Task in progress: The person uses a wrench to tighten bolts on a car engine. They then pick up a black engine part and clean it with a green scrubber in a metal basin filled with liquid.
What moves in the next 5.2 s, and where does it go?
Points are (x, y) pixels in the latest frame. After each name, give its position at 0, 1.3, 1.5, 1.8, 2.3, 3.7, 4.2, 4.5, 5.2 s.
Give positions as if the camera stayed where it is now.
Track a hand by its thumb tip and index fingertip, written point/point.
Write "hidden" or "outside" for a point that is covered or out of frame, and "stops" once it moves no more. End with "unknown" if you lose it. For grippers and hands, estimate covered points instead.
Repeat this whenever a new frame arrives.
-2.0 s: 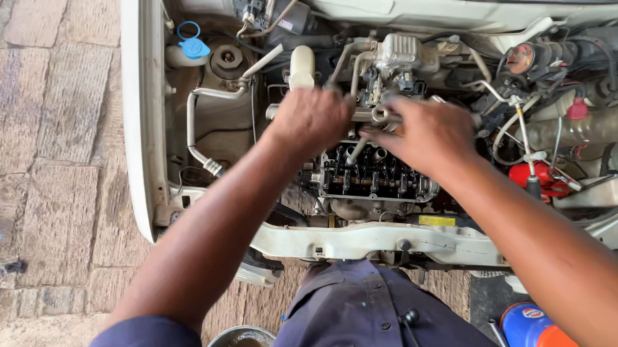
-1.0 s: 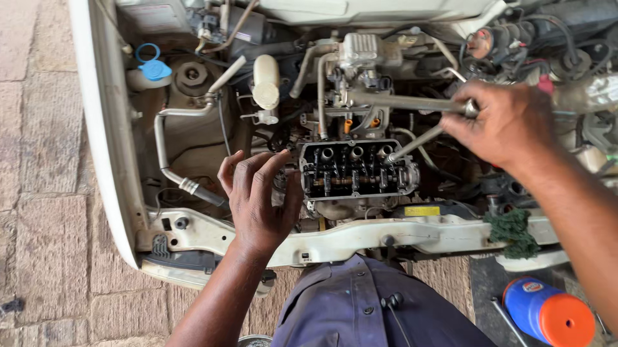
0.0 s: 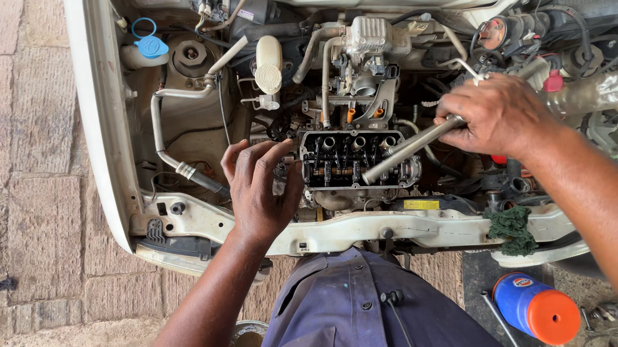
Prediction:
metal T-handle socket wrench: (454, 121) (439, 108) (445, 107) (458, 119) (470, 118) (448, 130) (475, 117) (466, 123) (436, 119)
left hand: (295, 164)/(287, 142) (431, 178)/(428, 173) (462, 175)/(456, 167) (393, 58)/(363, 6) (490, 125)/(474, 104) (503, 110)/(472, 54) (466, 145)/(467, 104) (452, 152)/(464, 109) (416, 131)/(400, 78)
right hand: (437, 139)/(445, 120) (422, 79)/(424, 87) (446, 73)/(480, 24) (445, 130)/(457, 112) (478, 143)/(496, 131) (417, 204)/(412, 213) (470, 135)/(498, 88) (477, 135)/(496, 128) (452, 141)/(466, 156)

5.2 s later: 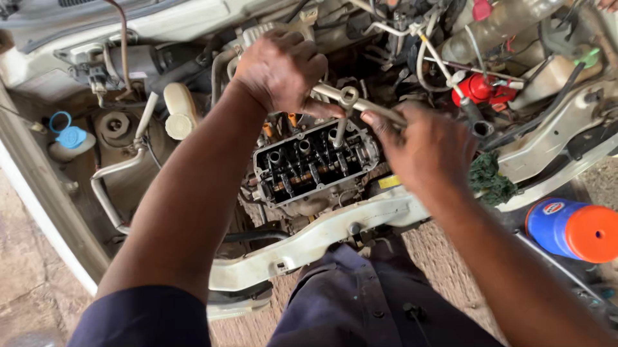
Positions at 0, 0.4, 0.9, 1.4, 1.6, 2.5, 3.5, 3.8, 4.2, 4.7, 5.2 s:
metal T-handle socket wrench: (349, 98) (351, 106) (386, 81) (388, 91) (388, 91) (384, 106) hidden hidden hidden (400, 58) (398, 60)
left hand: (336, 118)/(299, 71) (349, 124)/(336, 101) (378, 100)/(379, 75) (386, 112)/(380, 79) (384, 111)/(381, 77) (407, 125)/(394, 93) (414, 51)/(401, 25) (419, 35)/(406, 13) unknown
right hand: (367, 118)/(397, 125) (363, 124)/(394, 112) (401, 107)/(409, 84) (398, 112)/(403, 90) (398, 111)/(405, 90) (396, 135)/(406, 132) unknown

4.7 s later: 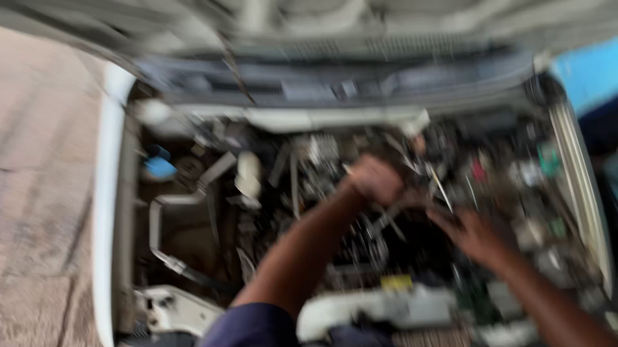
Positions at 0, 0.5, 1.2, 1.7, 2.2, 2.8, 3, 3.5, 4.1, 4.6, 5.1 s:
metal T-handle socket wrench: (410, 198) (409, 199) (413, 203) (419, 192) (441, 177) (305, 196) (304, 191) (305, 192) (304, 196) (294, 202) (303, 214)
left hand: (415, 175)/(400, 169) (346, 132)/(346, 139) (381, 121)/(381, 135) (264, 213)/(270, 216) (230, 256)/(237, 256) (301, 231)/(295, 222) (297, 229)/(294, 218) (298, 228)/(295, 214) (304, 218)/(301, 210) (306, 218)/(306, 209) (308, 219)/(304, 204)
right hand: (433, 220)/(462, 232) (433, 235)/(457, 247) (404, 225)/(420, 222) (399, 205)/(407, 201) (427, 188)/(442, 179) (288, 212)/(298, 200) (286, 208)/(297, 196) (297, 212)/(298, 196) (311, 178)/(325, 165) (255, 230)/(245, 186) (256, 214)/(229, 171)

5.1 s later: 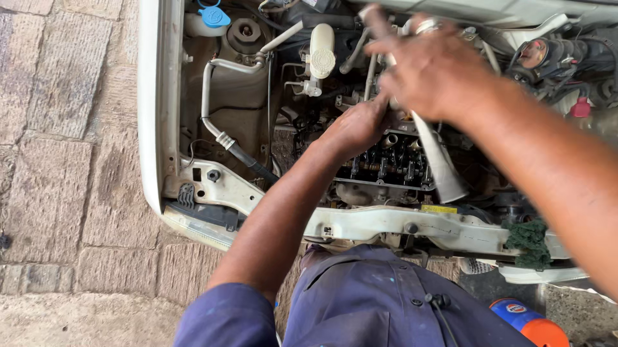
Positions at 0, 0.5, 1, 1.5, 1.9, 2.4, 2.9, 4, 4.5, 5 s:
metal T-handle socket wrench: (410, 101) (398, 85) (392, 79) (390, 71) (398, 84) (407, 87) (397, 89) (388, 89) stops
left hand: (397, 113)/(393, 97) (392, 108)/(385, 98) (394, 105)/(393, 93) (388, 110)/(387, 99) (392, 108)/(387, 96) (389, 112)/(389, 93) (369, 128)/(363, 109) (222, 79)/(265, 80) (225, 89)/(268, 95) (229, 65)/(265, 82)
right hand: (372, 83)/(364, 10) (396, 75)/(402, 15) (389, 111)/(391, 54) (383, 123)/(393, 69) (408, 113)/(421, 55) (407, 105)/(401, 39) (381, 112)/(400, 76) (361, 92)/(395, 93) (398, 109)/(425, 88) (395, 117)/(423, 98)

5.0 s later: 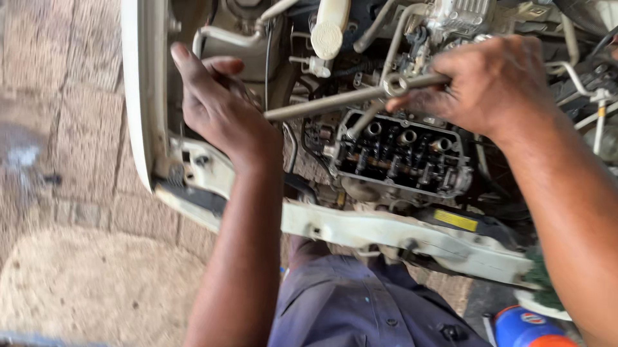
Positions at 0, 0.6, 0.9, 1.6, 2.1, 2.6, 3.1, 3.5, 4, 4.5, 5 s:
metal T-handle socket wrench: (394, 86) (406, 90) (382, 85) (452, 84) (426, 115) (417, 125) (432, 108) (441, 117) (439, 121) (416, 102) (482, 115)
left hand: (175, 50)/(232, 68) outside (281, 89)/(313, 91) (381, 144)/(378, 132) (370, 139)/(376, 131) (330, 136)/(326, 133) (316, 79)/(323, 62) (350, 54)/(342, 48) (385, 17)/(386, 23) (372, 131)/(374, 124) (411, 155)/(407, 144)
right hand: (404, 114)/(447, 92) (400, 121)/(447, 112) (362, 104)/(392, 84) (426, 98)/(453, 87) (396, 111)/(426, 109) (400, 118)/(424, 115) (412, 125)/(449, 99) (454, 164)/(484, 172) (429, 164)/(473, 200) (396, 110)/(413, 107) (453, 126)/(476, 108)

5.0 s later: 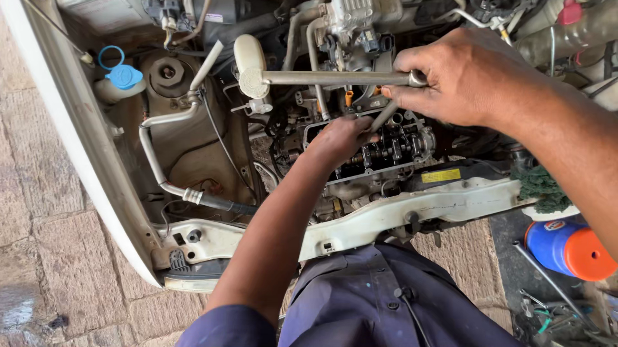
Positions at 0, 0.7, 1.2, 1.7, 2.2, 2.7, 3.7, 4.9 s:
metal T-handle socket wrench: (411, 79) (409, 104) (412, 97) (434, 88) (419, 91) (393, 90) (467, 91) (462, 111)
left hand: (375, 137)/(368, 130) (369, 138)/(374, 132) (294, 149)/(307, 125) (319, 91)/(313, 84) (325, 19)/(333, 12) (336, 93)/(357, 107) (392, 135)/(401, 131) (339, 165)/(344, 160)
right hand: (392, 101)/(403, 78) (412, 117)/(410, 100) (401, 106)/(407, 85) (432, 120)/(457, 90) (420, 118)/(456, 123) (382, 102)/(398, 89) (451, 96)/(469, 81) (444, 111)/(465, 104)

